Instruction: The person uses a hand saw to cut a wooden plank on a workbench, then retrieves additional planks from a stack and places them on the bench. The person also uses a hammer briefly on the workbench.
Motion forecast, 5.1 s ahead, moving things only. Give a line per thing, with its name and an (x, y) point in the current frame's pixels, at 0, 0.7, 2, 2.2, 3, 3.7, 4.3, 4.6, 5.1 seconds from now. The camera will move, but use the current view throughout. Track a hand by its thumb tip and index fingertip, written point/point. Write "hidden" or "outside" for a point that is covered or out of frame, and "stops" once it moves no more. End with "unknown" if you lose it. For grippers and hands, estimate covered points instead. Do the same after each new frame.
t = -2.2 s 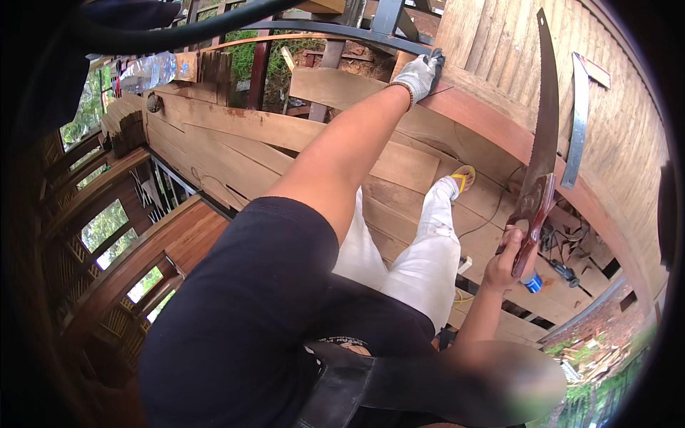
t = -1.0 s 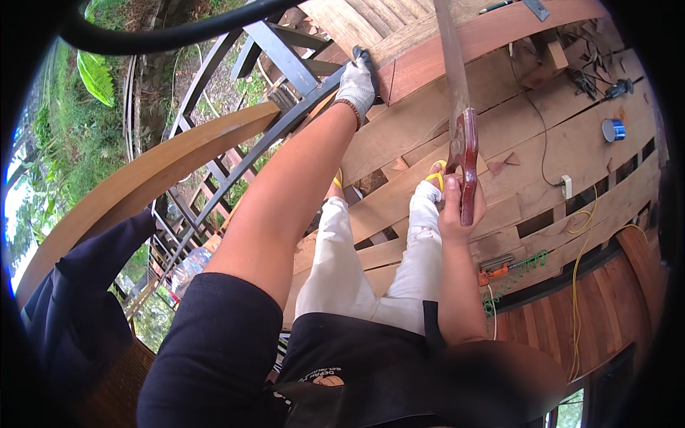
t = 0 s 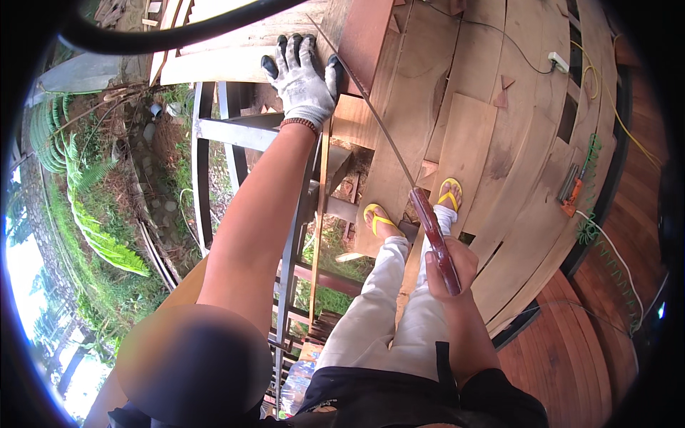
hand saw with red-brown handle: (398, 160) (376, 119) (387, 150) (372, 108) (403, 133) (401, 139) (361, 86) (375, 123) (357, 86)
right hand: (429, 247)/(434, 240) (413, 212)/(418, 214) (426, 239)/(430, 238) (412, 199)/(416, 197) (428, 219)/(428, 214) (425, 219)/(428, 219) (399, 175)/(404, 170) (413, 208)/(418, 205) (402, 184)/(406, 183)

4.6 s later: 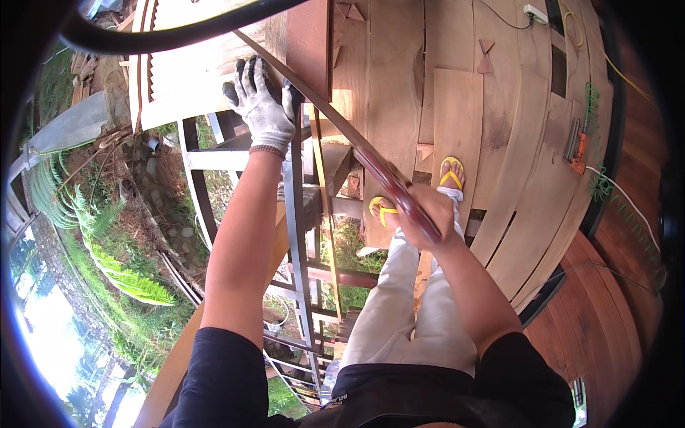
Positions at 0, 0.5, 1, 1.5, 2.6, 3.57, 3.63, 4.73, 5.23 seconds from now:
hand saw with red-brown handle: (342, 126) (313, 95) (334, 114) (362, 125) (330, 75) (363, 156) (374, 169) (320, 99) (370, 157)
left hand: (288, 84)/(258, 57) (292, 81)/(260, 52) (290, 80)/(259, 54) (247, 70)/(237, 61) (256, 62)/(246, 53) (248, 81)/(242, 69) (248, 82)/(243, 70) (248, 72)/(243, 59) (245, 77)/(237, 64)
right hand: (398, 204)/(403, 200) (381, 184)/(385, 181) (392, 198)/(396, 198) (409, 213)/(416, 213) (382, 148)/(387, 148) (367, 170)/(375, 177) (373, 177)/(381, 184) (384, 182)/(390, 184) (414, 225)/(417, 223)

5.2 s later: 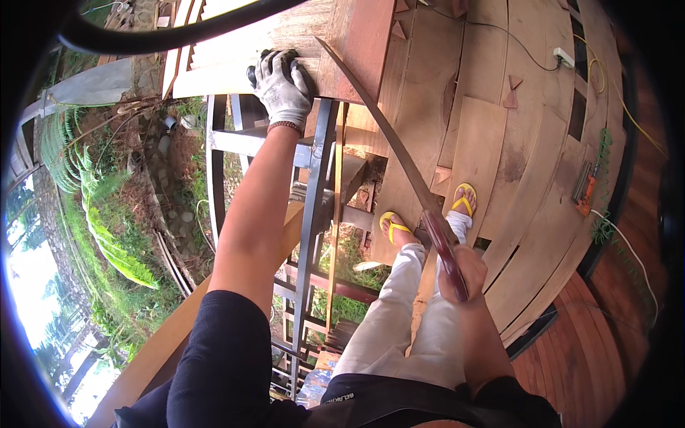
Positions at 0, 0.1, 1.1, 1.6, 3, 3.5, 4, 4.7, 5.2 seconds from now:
hand saw with red-brown handle: (407, 166) (401, 151) (373, 103) (412, 173) (374, 100) (406, 153) (494, 320) (509, 207) (525, 191)
small triangular wood offcut: hidden hidden hidden hidden hidden hidden (365, 84) (378, 89) (367, 101)
left hand: (297, 63)/(292, 49) (301, 63)/(295, 49) (303, 61)/(297, 48) (299, 64)/(292, 52) (306, 59)/(297, 46) (303, 62)/(295, 50) (329, 71)/(304, 49) (362, 87)/(349, 67) (355, 98)/(337, 80)
right hand: (437, 238)/(440, 237) (433, 225)/(437, 225) (416, 196)/(422, 199) (439, 247)/(446, 252) (414, 187)/(423, 188) (439, 247)/(445, 245) (492, 348)/(495, 343) (527, 265)/(530, 272) (543, 248)/(543, 253)

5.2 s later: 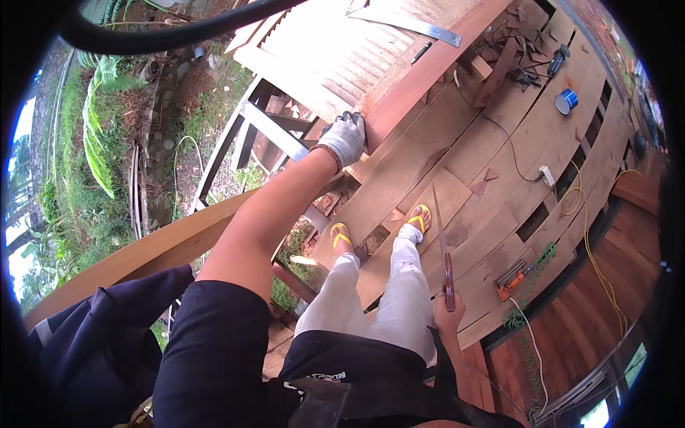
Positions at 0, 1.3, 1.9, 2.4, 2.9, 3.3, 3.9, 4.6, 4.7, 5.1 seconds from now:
hand saw with red-brown handle: (444, 251) (411, 291) (330, 298) (329, 301) (335, 280) (489, 310) (520, 317) (621, 234) (631, 213) (651, 159)
small triangular wood offcut: (365, 144) (337, 252) (344, 334) (330, 339) (323, 336) (368, 232) (437, 123) hidden hidden hidden
left hand: (358, 139)/(354, 121) (322, 252)/(331, 261) (323, 334)/(338, 323) (316, 360)/(335, 336) (318, 344)/(320, 335) (363, 229)/(368, 227) (438, 117)/(432, 111) (530, 87)/(519, 88) (556, 55)/(551, 55) (610, 59)/(606, 59)
right hand: (442, 295)/(441, 298) (408, 319)/(410, 322) (351, 334)/(352, 331) (335, 341)/(344, 341) (338, 326)/(348, 321) (469, 324)/(468, 325) (526, 315)/(520, 315) (616, 241)/(614, 242) (629, 227)/(627, 228) (621, 203)/(620, 207)

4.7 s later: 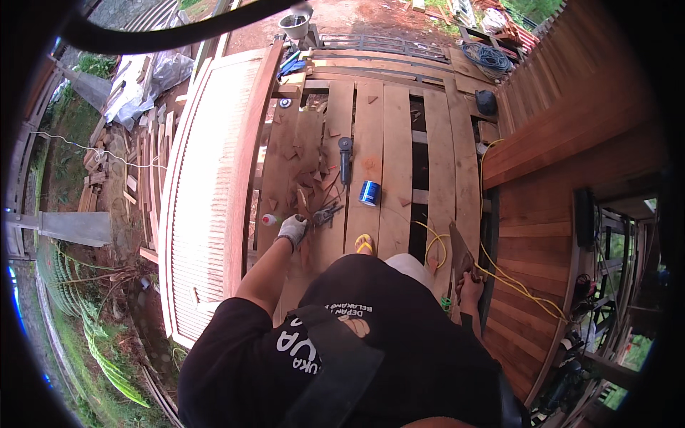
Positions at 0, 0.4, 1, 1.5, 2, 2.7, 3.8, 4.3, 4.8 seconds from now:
hand saw with red-brown handle: (461, 259) (466, 171) (455, 71) (361, 15) (296, 30) (293, 45) (298, 45) (311, 42) (321, 35)
left hand: (305, 220)/(304, 222) (354, 148)/(354, 148) (349, 126)/(348, 131) (318, 82)/(317, 88) (271, 71)/(264, 81) (273, 68)/(272, 73) stops
right hand: (463, 275)/(463, 277) (465, 239)/(466, 243) (463, 82)/(466, 86) (381, 15)/(383, 15) (320, 18)/(321, 17) (315, 32)/(316, 31) (320, 32)/(320, 32) (333, 26)/(332, 27) (337, 23)/(336, 24)

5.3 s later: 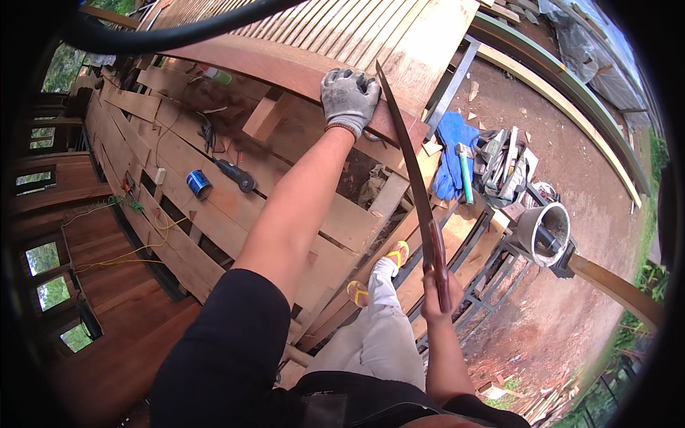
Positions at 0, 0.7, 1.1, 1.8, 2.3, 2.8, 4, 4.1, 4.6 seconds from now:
hand saw with red-brown handle: (420, 195) (419, 198) (411, 171) (410, 129) (407, 139) (419, 192) (403, 133) (416, 206) (436, 241)
right hand: (429, 273)/(428, 271) (426, 275)/(425, 272) (422, 250)/(422, 248) (419, 210)/(421, 209) (418, 214)/(418, 213) (428, 273)/(428, 269) (414, 210)/(415, 212) (423, 279)/(423, 275) (445, 328)/(444, 321)

